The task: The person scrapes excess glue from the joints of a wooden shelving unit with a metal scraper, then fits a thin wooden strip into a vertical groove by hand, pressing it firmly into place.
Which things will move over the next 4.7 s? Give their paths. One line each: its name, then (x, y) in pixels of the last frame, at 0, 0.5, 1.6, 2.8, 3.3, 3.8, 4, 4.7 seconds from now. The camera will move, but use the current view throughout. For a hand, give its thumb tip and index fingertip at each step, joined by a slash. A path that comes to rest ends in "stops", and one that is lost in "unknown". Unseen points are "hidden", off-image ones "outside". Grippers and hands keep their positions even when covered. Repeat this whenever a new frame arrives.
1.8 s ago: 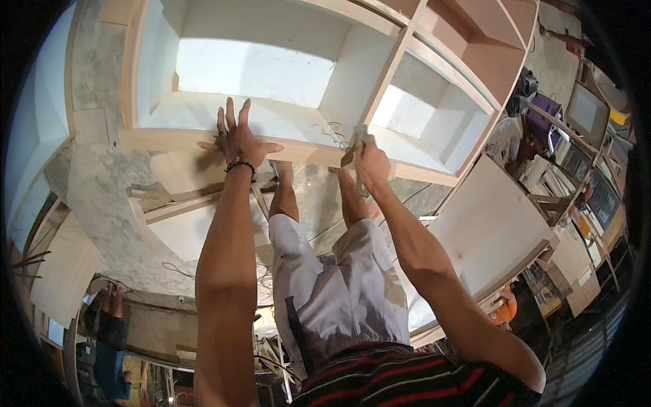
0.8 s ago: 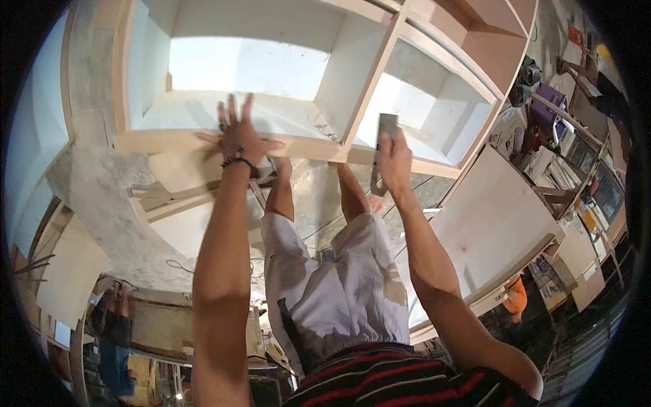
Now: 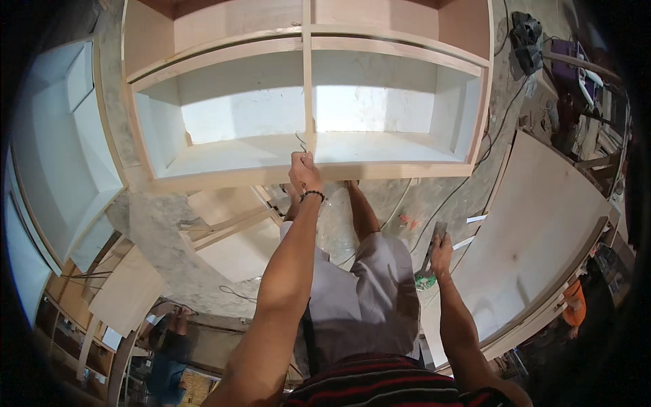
flat metal scraper: (436, 240) (350, 179) (320, 159) (354, 151) (441, 254) (432, 276) (429, 272) (452, 299)
curly wood shavings: (302, 143) (272, 134) (283, 148) (289, 149) hidden hidden hidden hidden
left hand: (310, 153)/(306, 157) (273, 137)/(278, 134) (323, 129)/(319, 152) (313, 147)/(307, 159) (318, 156)/(313, 156) (315, 80)/(298, 74) (305, 128)/(288, 117) (281, 283)/(281, 271)
right hand: (437, 234)/(439, 235) (352, 179)/(357, 179) (324, 171)/(329, 162) (358, 167)/(364, 162) (440, 257)/(441, 257) (428, 279)/(430, 278) (422, 271)/(424, 270) (443, 298)/(442, 296)

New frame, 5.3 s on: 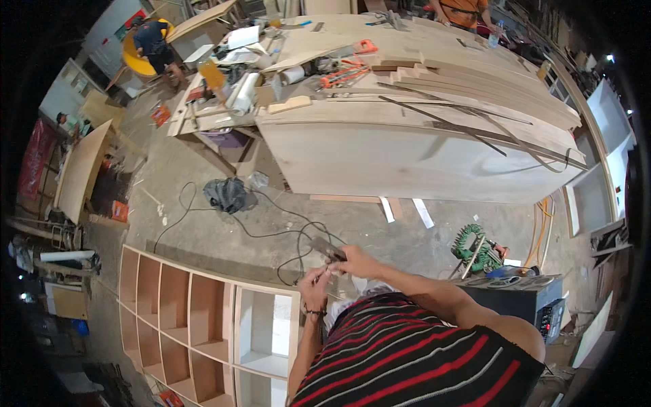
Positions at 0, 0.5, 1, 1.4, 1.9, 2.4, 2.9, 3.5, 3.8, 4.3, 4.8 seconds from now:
flat metal scraper: (330, 250) (342, 99) (336, 104) (338, 105) (338, 105) (338, 105) (338, 105) hidden hidden hidden hidden
thin wooden strip with dark back: (448, 124) (448, 124) (448, 124) (440, 134) (434, 129) (359, 124) (241, 265) (210, 335) (205, 351) (178, 355) (182, 370)
left hand: (327, 273)/(326, 269) (283, 196)/(280, 193) (255, 188)/(254, 189) (326, 167)/(321, 166) (423, 149)/(417, 142) (402, 121)/(396, 115) (243, 252)/(242, 249) (210, 354)/(209, 353) (209, 369)/(210, 369) (179, 364)/(182, 367) (166, 357)/(171, 362)
right hand: (329, 268)/(330, 264) (346, 109)/(348, 110) (356, 117)/(357, 112) (471, 150)/(478, 140) (482, 140)/(481, 139) (431, 128)/(428, 126) (316, 176)/(320, 177) (196, 261)/(190, 259) (181, 280)/(177, 282) (155, 283)/(156, 287) (161, 286)/(163, 285)

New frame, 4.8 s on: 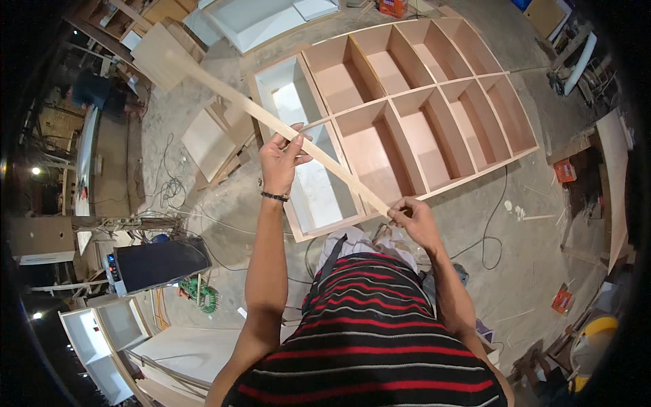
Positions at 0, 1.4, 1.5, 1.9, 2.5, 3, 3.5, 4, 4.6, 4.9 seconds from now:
thin wooden strip with dark back: (283, 129) (309, 97) (306, 93) (316, 86) (317, 83) stops
left hand: (299, 136)/(300, 127) (319, 121)/(317, 118) (317, 114)/(316, 111) (326, 99)/(324, 92) (325, 107)/(332, 101) (327, 113)/(330, 112) stops
right hand: (391, 211)/(392, 212) (328, 137)/(330, 136) (323, 129)/(327, 127) (328, 116)/(332, 115) (329, 118)/(332, 115) (345, 129)/(352, 126) (352, 143)/(355, 147) stops

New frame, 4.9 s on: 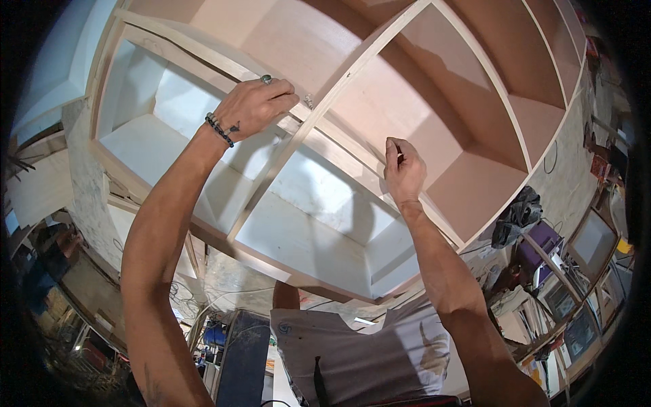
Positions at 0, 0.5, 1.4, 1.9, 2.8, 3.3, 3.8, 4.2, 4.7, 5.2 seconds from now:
left hand: (285, 107)/(290, 101) (285, 103)/(291, 98) (288, 103)/(294, 98) (287, 105)/(293, 100) (289, 106)/(294, 99) (252, 87)/(261, 76) (249, 84)/(257, 77) (245, 85)/(258, 74) (199, 57)/(205, 44) (200, 59)/(207, 48)
right hand: (391, 143)/(391, 143) (392, 142)/(391, 142) (392, 143)/(391, 143) (392, 143)/(391, 143) (304, 119)/(312, 107) (305, 116)/(310, 108) (303, 117)/(309, 110) (299, 118)/(310, 105) (249, 82)/(254, 77) (248, 84)/(252, 81)

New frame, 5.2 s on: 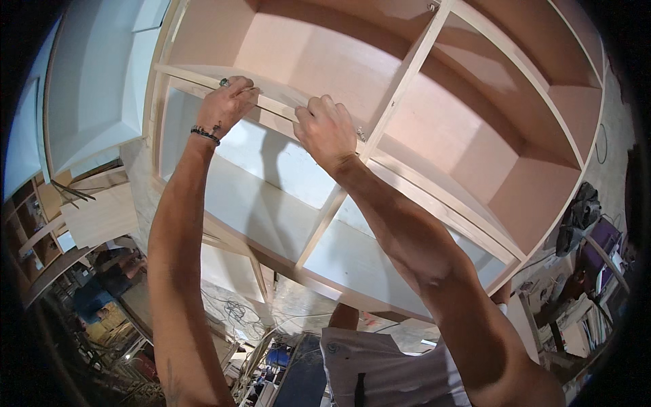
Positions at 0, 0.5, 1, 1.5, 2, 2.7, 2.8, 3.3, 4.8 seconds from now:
thin wooden strip with dark back: (262, 101) (251, 97) (254, 98) (261, 98) (259, 101) (248, 101) stops
left hand: (251, 103)/(255, 92) (231, 97)/(234, 83) (232, 92)/(234, 88) (261, 127)/(259, 91) (336, 167)/(348, 131) (356, 222)/(359, 183) (370, 237)/(374, 200) (475, 323)/(478, 299) outside
right hand: (300, 123)/(303, 120) (302, 121)/(306, 118) (304, 121)/(306, 116) (306, 124)/(309, 111) (475, 324)/(476, 313) (514, 305)/(518, 296) (517, 303)/(520, 295) (509, 346)/(506, 342) outside

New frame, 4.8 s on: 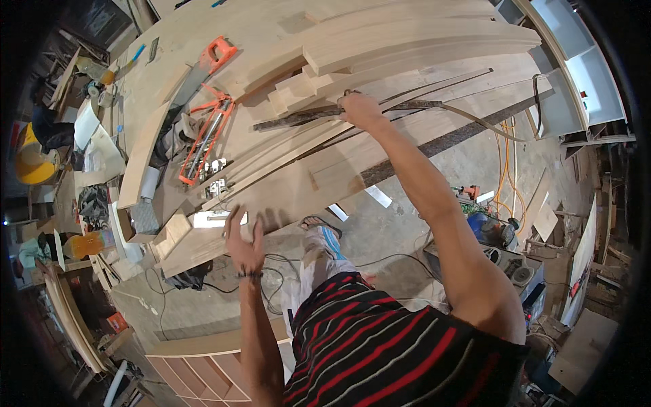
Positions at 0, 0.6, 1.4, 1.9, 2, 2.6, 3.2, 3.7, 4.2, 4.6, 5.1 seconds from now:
thin wooden strip with dark back: (341, 110) (332, 111) (399, 32) (243, 75) (190, 145) (190, 376) outside outside outside outside outside
long pale wooden strip: (323, 139) (323, 139) (328, 148) (307, 158) (307, 158) hidden hidden hidden hidden hidden hidden
left hand: (257, 223)/(244, 207) (319, 175)/(303, 143) (312, 166)/(311, 153) (281, 157)/(262, 140) (202, 186)/(209, 169) (176, 387)/(174, 383) outside outside outside outside outside
right hand: (342, 116)/(345, 106) (338, 117)/(340, 105) outside (241, 72)/(235, 86) (210, 159)/(214, 170) (208, 360)/(219, 359) (203, 390)/(207, 387) (154, 385)/(160, 380) (144, 392)/(156, 392) (162, 400)/(166, 397) (182, 402)/(183, 399)

